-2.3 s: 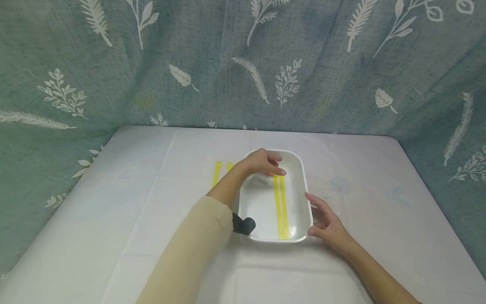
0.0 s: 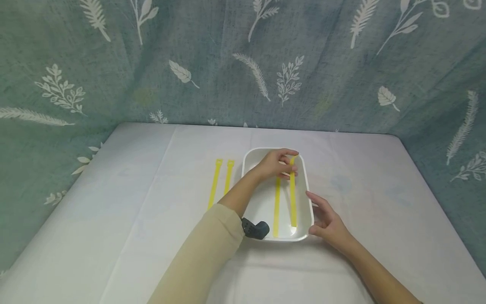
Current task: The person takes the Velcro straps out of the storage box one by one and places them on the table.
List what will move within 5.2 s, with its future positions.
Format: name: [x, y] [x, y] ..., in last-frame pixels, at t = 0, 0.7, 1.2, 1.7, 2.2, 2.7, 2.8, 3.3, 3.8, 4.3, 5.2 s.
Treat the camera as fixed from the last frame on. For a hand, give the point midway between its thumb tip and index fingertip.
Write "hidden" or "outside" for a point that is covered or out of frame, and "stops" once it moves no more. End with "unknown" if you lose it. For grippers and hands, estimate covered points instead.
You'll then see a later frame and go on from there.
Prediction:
yellow Velcro strap: [293, 192] [294, 177] [287, 172] [273, 168] [255, 166] [237, 166] [235, 168] [215, 174] [200, 188] stops
left hand: [288, 161] [287, 152] [279, 146] [267, 142] [249, 140] [232, 140] [229, 141] [209, 148] [196, 164] [196, 166] [198, 170]

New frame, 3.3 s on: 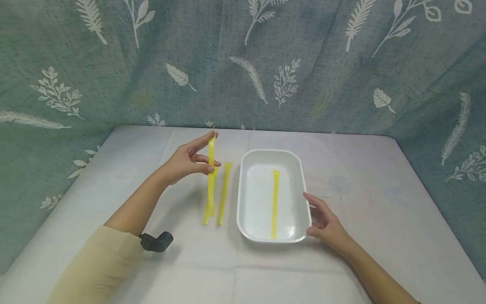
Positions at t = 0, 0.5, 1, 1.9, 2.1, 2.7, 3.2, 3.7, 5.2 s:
yellow Velcro strap: [211, 176] [197, 189] [196, 188] [198, 190] [195, 193] [191, 202] [195, 190] stops
left hand: [206, 151] [193, 167] [193, 168] [195, 172] [194, 172] [193, 175] [194, 174] [198, 167] [265, 158]

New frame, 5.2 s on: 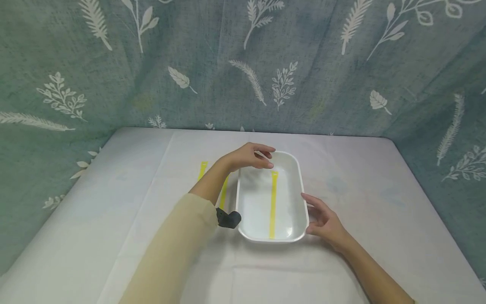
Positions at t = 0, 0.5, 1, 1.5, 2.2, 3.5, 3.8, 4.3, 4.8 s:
yellow Velcro strap: [273, 204] [273, 204] [273, 204] [273, 204] [276, 198] [275, 182] [275, 178] [267, 164] [251, 162]
left hand: [264, 158] [270, 166] [267, 175] [266, 181] [271, 174] [277, 158] [275, 153] [263, 143] [247, 141]

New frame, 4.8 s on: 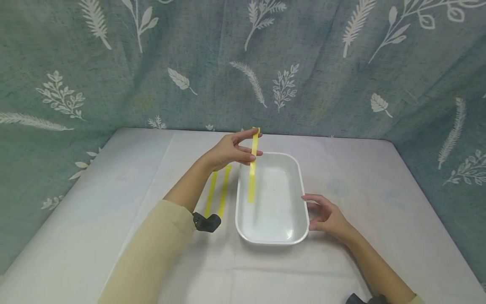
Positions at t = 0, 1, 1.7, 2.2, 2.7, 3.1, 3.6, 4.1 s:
yellow Velcro strap: [253, 165] [214, 170] [182, 183] [181, 190] stops
left hand: [248, 144] [210, 148] [178, 162] [179, 171] [180, 175] stops

